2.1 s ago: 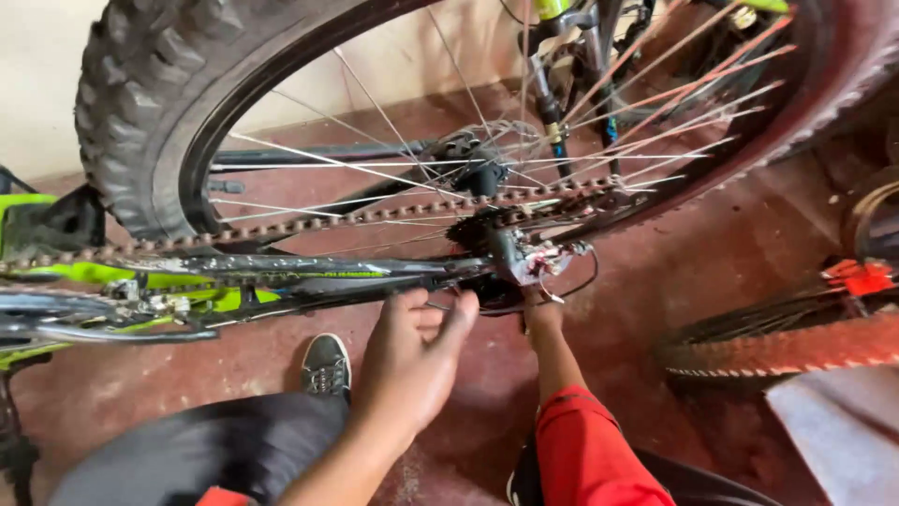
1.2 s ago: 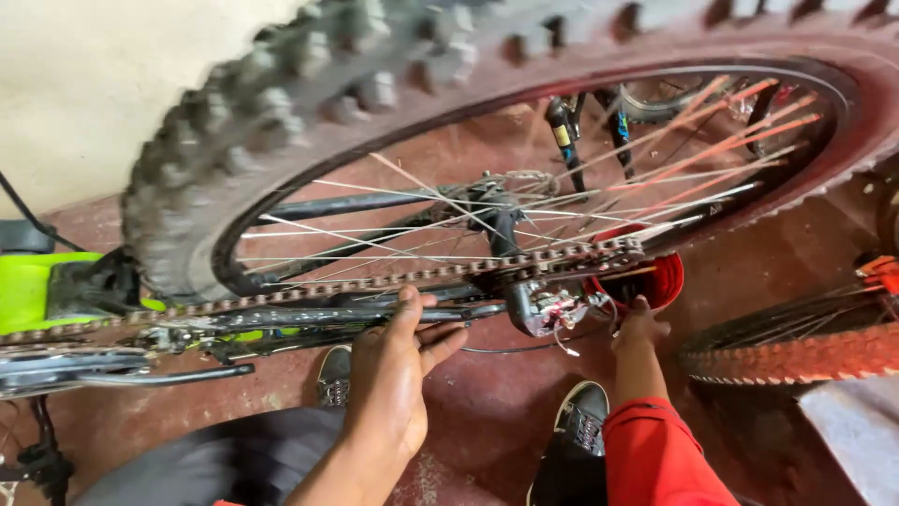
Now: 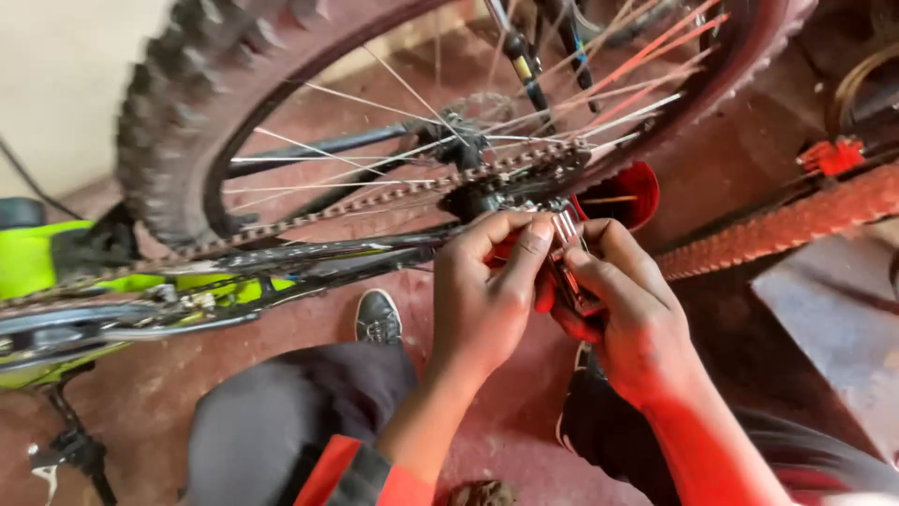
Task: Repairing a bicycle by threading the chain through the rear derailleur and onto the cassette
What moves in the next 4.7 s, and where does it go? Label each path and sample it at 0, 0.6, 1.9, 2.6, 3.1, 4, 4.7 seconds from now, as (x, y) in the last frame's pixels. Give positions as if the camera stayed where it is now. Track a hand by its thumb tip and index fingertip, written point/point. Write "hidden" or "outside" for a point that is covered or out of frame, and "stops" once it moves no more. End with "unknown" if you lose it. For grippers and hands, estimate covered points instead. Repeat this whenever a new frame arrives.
folding hex key multi-tool: (567, 260) (609, 254) (608, 272) (576, 246) (554, 230) stops
left hand: (548, 245)/(564, 245) (586, 220)/(601, 222) (601, 220)/(601, 228) (554, 184)/(562, 194) (525, 193)/(539, 181) (541, 202)/(554, 193) (541, 204)/(553, 192)
right hand: (588, 265)/(569, 261) (615, 248)/(602, 238) (614, 245)/(599, 248) (580, 237)/(579, 248) (565, 209)/(554, 217) (568, 215)/(559, 214) (570, 213)/(560, 210)

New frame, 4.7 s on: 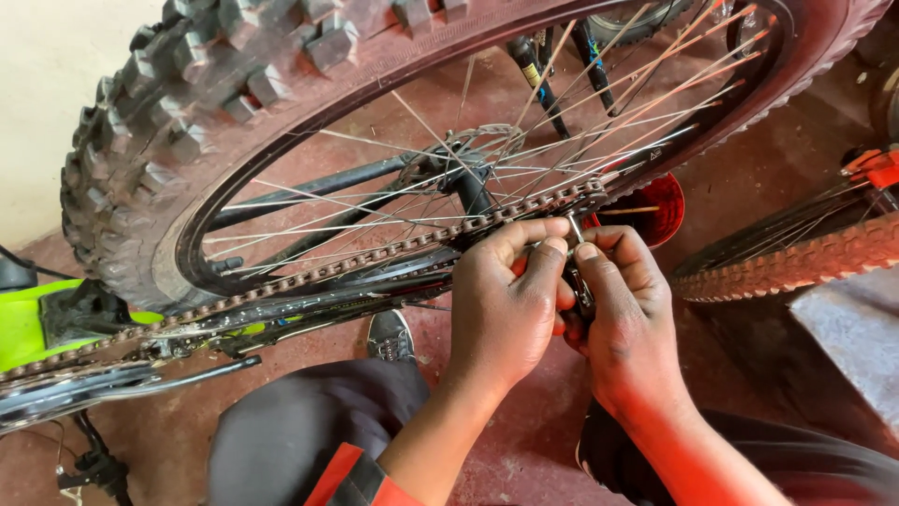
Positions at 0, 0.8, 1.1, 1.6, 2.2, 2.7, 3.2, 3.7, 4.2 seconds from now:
folding hex key multi-tool: (577, 281) (575, 277) (576, 270) (577, 262) (578, 252) (584, 257) (587, 254) (581, 255) (606, 252)
left hand: (557, 251)/(571, 232) (549, 246)/(565, 232) (534, 248)/(536, 222) (534, 250)/(529, 212) (563, 229)/(585, 200) (571, 223)/(586, 218) (561, 213)/(569, 201) (565, 220)/(581, 201) (562, 213)/(570, 195)
right hand: (591, 254)/(579, 250) (588, 231)/(568, 247) (563, 232)/(553, 247) (553, 258)/(592, 239) (552, 261)/(548, 236) (554, 260)/(545, 234) (554, 255)/(559, 247) (563, 254)/(555, 224) (566, 264)/(574, 246)

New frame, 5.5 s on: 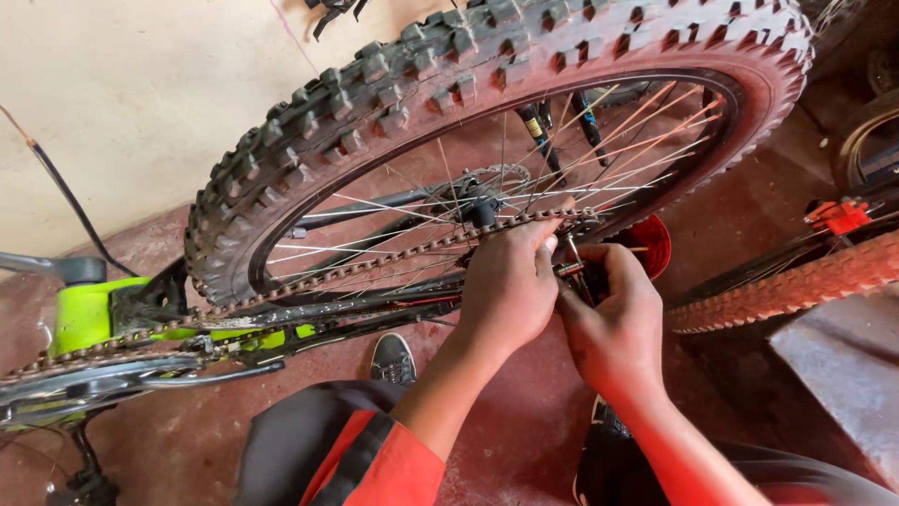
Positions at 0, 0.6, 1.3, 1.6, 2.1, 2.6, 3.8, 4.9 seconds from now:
folding hex key multi-tool: (582, 278) (591, 274) (589, 289) (589, 276) (586, 277) (586, 274) (585, 279) (494, 316)
bicycle chain: (386, 259) (386, 259) (386, 259) (384, 240) (389, 264) (392, 268) (358, 295) (295, 340)
rear derailleur: (573, 238) (578, 238) (578, 232) (561, 262) (569, 245) (579, 249) (565, 239) (503, 299)
left hand: (549, 244)/(561, 220) (554, 247)/(566, 227) (560, 232)/(556, 253) (561, 238)/(565, 246) (553, 252)/(550, 241) (563, 231)/(576, 214) (540, 248)/(560, 211) (483, 266)/(463, 279)
right hand: (546, 284)/(567, 255) (611, 261)/(586, 261) (589, 282)/(571, 253) (573, 286)/(567, 263) (573, 283)/(577, 245) (552, 280)/(556, 270) (563, 278)/(576, 263) (509, 331)/(495, 284)

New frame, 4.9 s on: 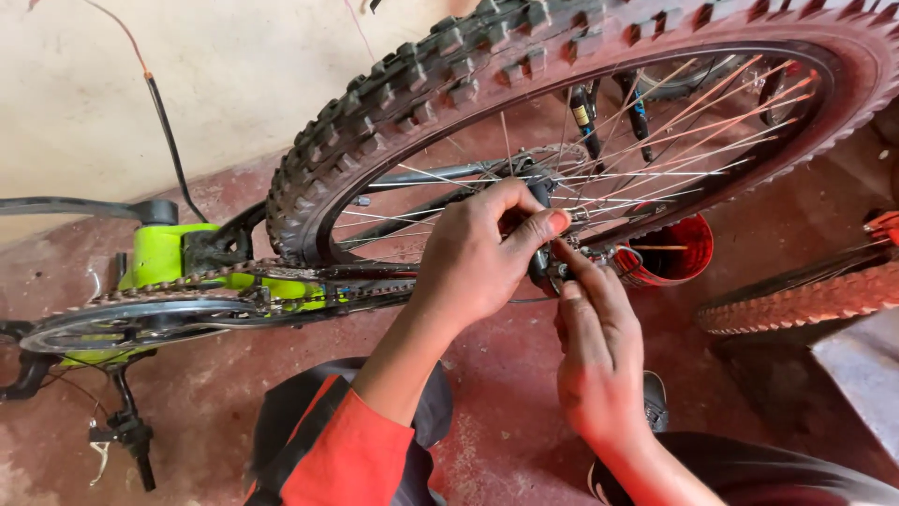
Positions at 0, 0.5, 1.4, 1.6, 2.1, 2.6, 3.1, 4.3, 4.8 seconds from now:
folding hex key multi-tool: (556, 275) (537, 288) (518, 302) (524, 294) (507, 303) (524, 295) (510, 301) (598, 269) (583, 270)
bicycle chain: (379, 270) (343, 271) (322, 271) (325, 266) (315, 276) (321, 274) stops
rear derailleur: (573, 256) (566, 255) (553, 261) (551, 254) (549, 264) (542, 254) stops
left hand: (558, 221)/(534, 234) (525, 226)/(514, 228) (488, 242)/(480, 247) (483, 240)/(475, 240) (485, 242)/(483, 237) (488, 239)/(497, 241) (490, 235)/(499, 243) (507, 232)/(509, 234) (502, 239)/(506, 230)
right hand: (573, 290)/(558, 246) (510, 300)/(517, 304) (530, 277)/(494, 283) (523, 284)/(517, 274) (494, 300)/(512, 265) (502, 297)/(528, 283) (500, 295)/(513, 286) (581, 225)/(574, 223) (570, 236)/(557, 227)

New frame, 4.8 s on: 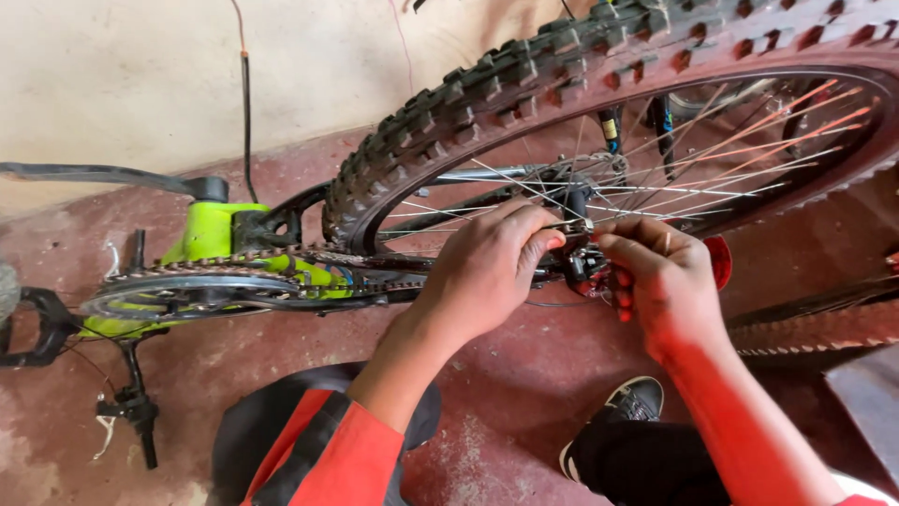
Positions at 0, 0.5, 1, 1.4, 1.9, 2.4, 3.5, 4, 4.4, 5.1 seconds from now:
folding hex key multi-tool: (622, 278) (638, 265) (641, 263) (636, 264) (620, 266) (624, 259) (645, 249) (649, 242) (652, 236) hidden
toothed derailleur pulley wheel: (566, 228) (566, 232) (561, 236) (560, 236) (559, 239) (557, 248) (555, 238) (556, 238) (562, 229) (549, 250)
rear derailleur: (587, 264) (580, 267) (582, 268) (579, 269) (575, 263) (579, 269) (588, 266) (588, 260) (595, 254) (608, 262)
left hand: (553, 240)/(556, 233) (557, 237)/(555, 235) (540, 258)/(557, 228) (538, 255)/(556, 230) (533, 257)/(555, 234) (526, 260)/(554, 252) (559, 259)/(552, 239) (550, 257)/(546, 235) (565, 254)/(553, 232) (559, 257)/(556, 248)
right hand: (613, 245)/(599, 235) (572, 252)/(581, 241) (579, 248)/(586, 242) (582, 246)/(585, 242) (575, 248)/(585, 249) (554, 238)/(576, 258) (584, 226)/(614, 271) (594, 216)/(615, 258) (593, 214)/(617, 264) (646, 202)/(642, 256)

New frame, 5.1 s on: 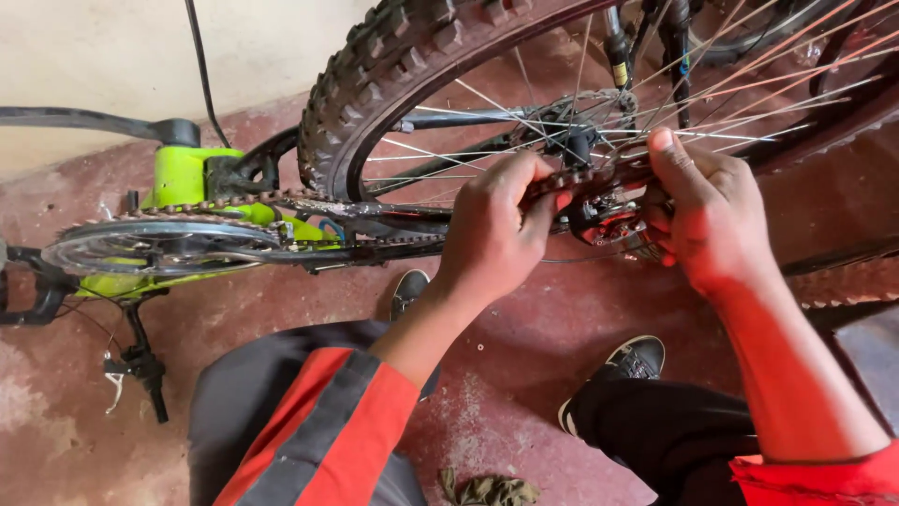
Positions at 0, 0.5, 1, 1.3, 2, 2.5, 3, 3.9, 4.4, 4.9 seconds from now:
folding hex key multi-tool: hidden hidden hidden hidden (652, 237) (649, 233) (655, 233) (522, 328) hidden hidden
toothed derailleur pulley wheel: (548, 190) (554, 182) (551, 195) (552, 208) (585, 205) (601, 198) (591, 211) (488, 302) (477, 330) (478, 320)
bicycle chain: (379, 211) (379, 208) (380, 207) (383, 210) (399, 200) (430, 186) (446, 188) stops
rear derailleur: (614, 208) (615, 204) (633, 207) (639, 213) (648, 202) stops
left hand: (559, 197)/(555, 187) (559, 199)/(562, 172) (554, 205)/(541, 187) (572, 224)/(545, 219) (579, 225)/(569, 217) (596, 216)/(598, 158) (602, 223)/(596, 212) (482, 314)/(477, 313) (475, 329)/(472, 333) (475, 321)/(470, 329)
right hand: (658, 133)/(652, 196) (677, 127)/(659, 191) (722, 122)/(665, 195) (726, 133)/(675, 207) (595, 227)/(596, 228) (603, 217)/(596, 223) (606, 230)/(602, 237) (515, 341)/(523, 336) (488, 344)/(496, 338) (493, 346)/(501, 345)

